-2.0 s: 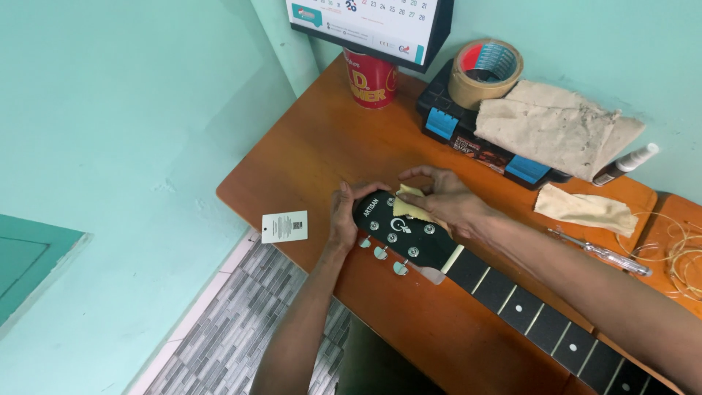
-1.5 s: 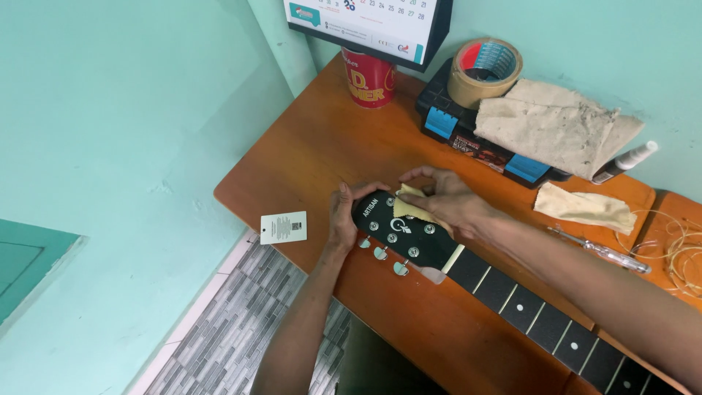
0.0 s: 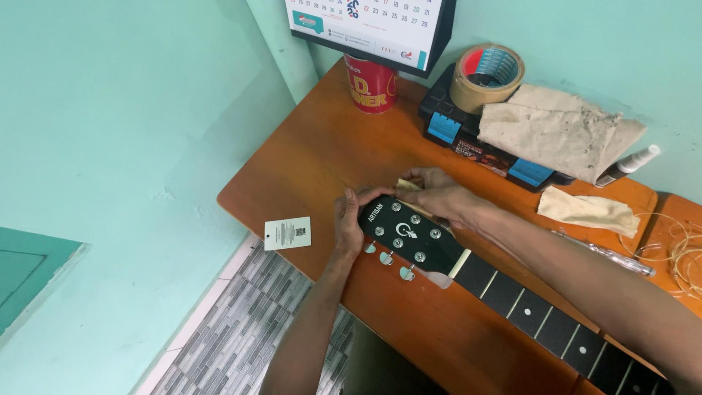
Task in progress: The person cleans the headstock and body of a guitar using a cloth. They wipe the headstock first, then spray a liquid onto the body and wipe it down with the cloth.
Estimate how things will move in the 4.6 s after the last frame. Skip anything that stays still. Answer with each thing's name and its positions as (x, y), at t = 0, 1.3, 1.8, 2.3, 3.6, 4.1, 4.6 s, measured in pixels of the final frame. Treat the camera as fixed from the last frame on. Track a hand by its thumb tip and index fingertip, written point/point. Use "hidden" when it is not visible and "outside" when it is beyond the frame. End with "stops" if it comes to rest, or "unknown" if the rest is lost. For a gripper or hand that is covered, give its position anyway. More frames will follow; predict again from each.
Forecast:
yellow polishing cloth: (409, 187) (533, 289) outside outside (622, 338) stops
small spray bottle with white top: (629, 165) (629, 165) (629, 165) (629, 165) (629, 165) (638, 166) outside
unstrung travel guitar: (554, 331) outside outside outside stops
left hand: (344, 188)/(390, 192) (338, 186)/(381, 189) (338, 188)/(374, 189) (351, 181)/(383, 183) (379, 282)/(402, 249) (432, 310)/(446, 275) outside
right hand: (394, 198)/(398, 186) (524, 369)/(533, 311) outside outside (654, 296)/(669, 256) (641, 155)/(641, 157) outside

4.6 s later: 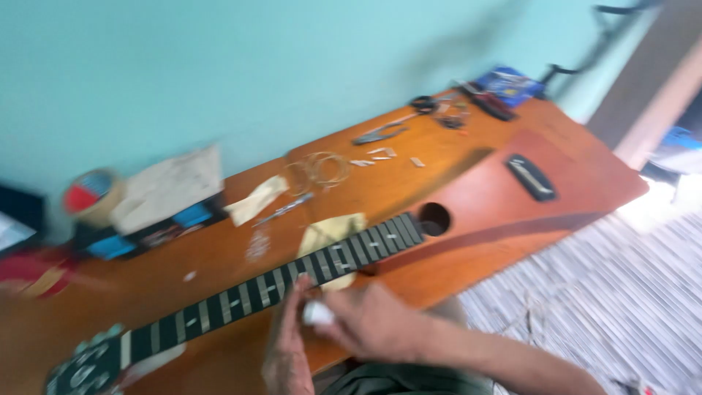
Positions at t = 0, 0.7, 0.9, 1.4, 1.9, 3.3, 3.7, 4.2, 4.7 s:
small spray bottle with white top: (321, 315) (415, 342) (479, 313) (488, 296) (514, 272) (541, 235) (532, 228) (523, 227) (519, 225)
left hand: (283, 349)/(298, 291) (332, 326)/(357, 328) (301, 322)/(320, 318) (278, 331)/(284, 323) (278, 336)/(286, 325) stops
right hand: (321, 317)/(316, 294) (404, 345)/(407, 344) (481, 307)/(449, 280) (498, 294)/(474, 262) (502, 273)/(509, 243) (532, 236)/(533, 208) (524, 232)/(523, 205) (512, 231)/(516, 205) (508, 226)/(513, 203)

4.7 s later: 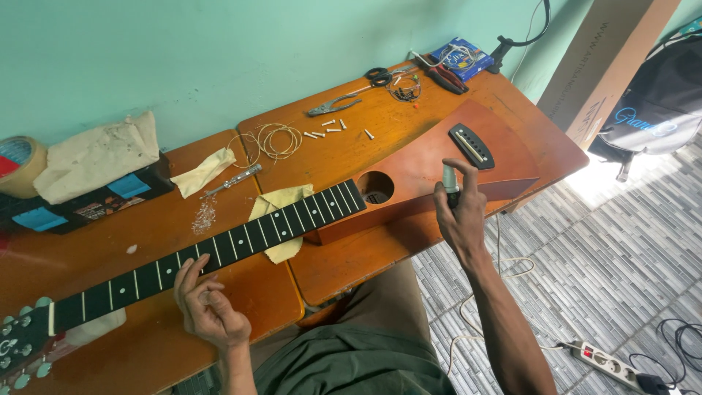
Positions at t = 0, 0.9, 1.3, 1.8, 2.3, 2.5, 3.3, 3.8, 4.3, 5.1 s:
small spray bottle with white top: (451, 184) (523, 194) (557, 136) (548, 140) (467, 201) (455, 197) (454, 206) (353, 298) (344, 284) (173, 132)
left hand: (208, 294)/(221, 289) (207, 294)/(219, 291) (207, 292)/(216, 293) (206, 289)/(218, 291) (208, 291)/(220, 290) (205, 292)/(220, 290) (210, 299)/(223, 290) (317, 289)/(343, 270) (270, 292)/(307, 265) (232, 270)/(229, 250)
right hand: (442, 186)/(446, 163) (509, 194)/(519, 168) (545, 142)/(543, 117) (539, 145)/(533, 124) (458, 202)/(468, 178) (447, 195)/(457, 177) (444, 207)/(456, 186) (353, 306)/(348, 273) (346, 283)/(341, 257) (186, 138)/(187, 133)

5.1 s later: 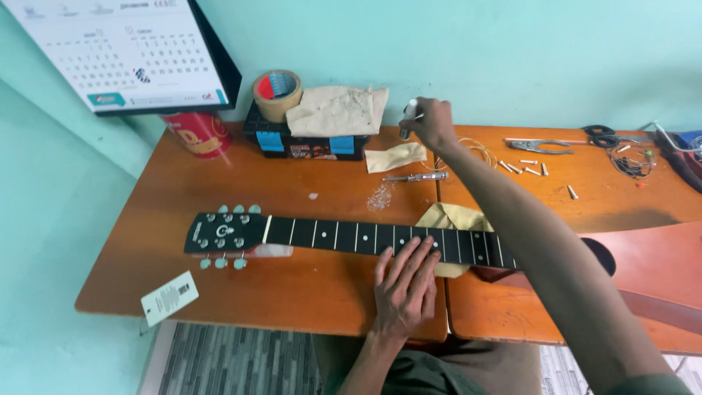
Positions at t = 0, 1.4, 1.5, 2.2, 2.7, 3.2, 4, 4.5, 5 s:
yellow polishing cloth: (452, 226) outside outside (692, 285) (687, 288) (626, 271) (701, 273) (674, 252) (678, 250)
left hand: (432, 271)/(439, 252) (433, 269)/(436, 254) (432, 269)/(435, 254) (475, 257)/(472, 231) (477, 256)/(472, 230) stops
right hand: (401, 125)/(406, 121) outside outside (657, 301)/(668, 258) (663, 307)/(680, 271) (600, 284)/(605, 244) (660, 280)/(684, 250) (643, 259)/(654, 225) (653, 250)/(672, 225)

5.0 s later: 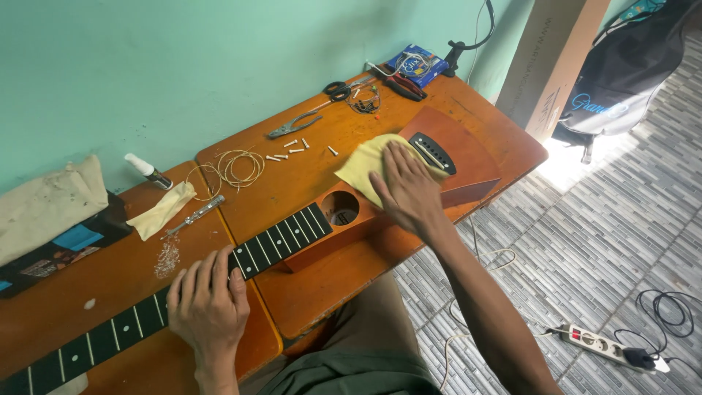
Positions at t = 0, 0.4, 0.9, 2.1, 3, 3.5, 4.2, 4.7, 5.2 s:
yellow polishing cloth: (381, 167) (399, 196) (402, 147) (476, 180) (406, 201) (370, 209) (369, 179) (382, 194) (378, 205)
right hand: (370, 175)/(384, 144) (390, 211)/(400, 173) (353, 152)/(363, 126) (460, 212)/(466, 179) (403, 227)/(400, 196) (373, 247)/(358, 217) (334, 196)/(323, 172) (378, 223)/(364, 188) (375, 187)/(368, 165)

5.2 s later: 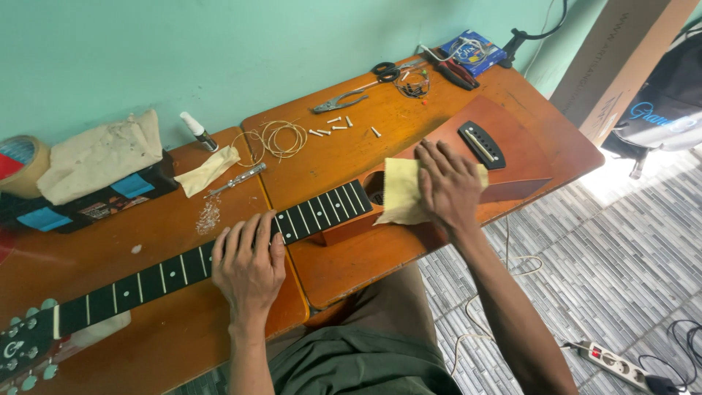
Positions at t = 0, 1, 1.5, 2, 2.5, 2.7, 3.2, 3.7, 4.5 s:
yellow polishing cloth: (421, 190) (432, 177) (449, 147) (430, 151) (469, 187) (518, 182) (491, 187) (511, 178) (454, 161)
right hand: (420, 171)/(416, 148) (420, 197)/(419, 180) (401, 148)/(411, 117) (415, 152)/(414, 121) (473, 204)/(471, 176) (514, 192)/(520, 174) (500, 195)/(498, 175) (511, 186)/(504, 173) (436, 184)/(444, 147)

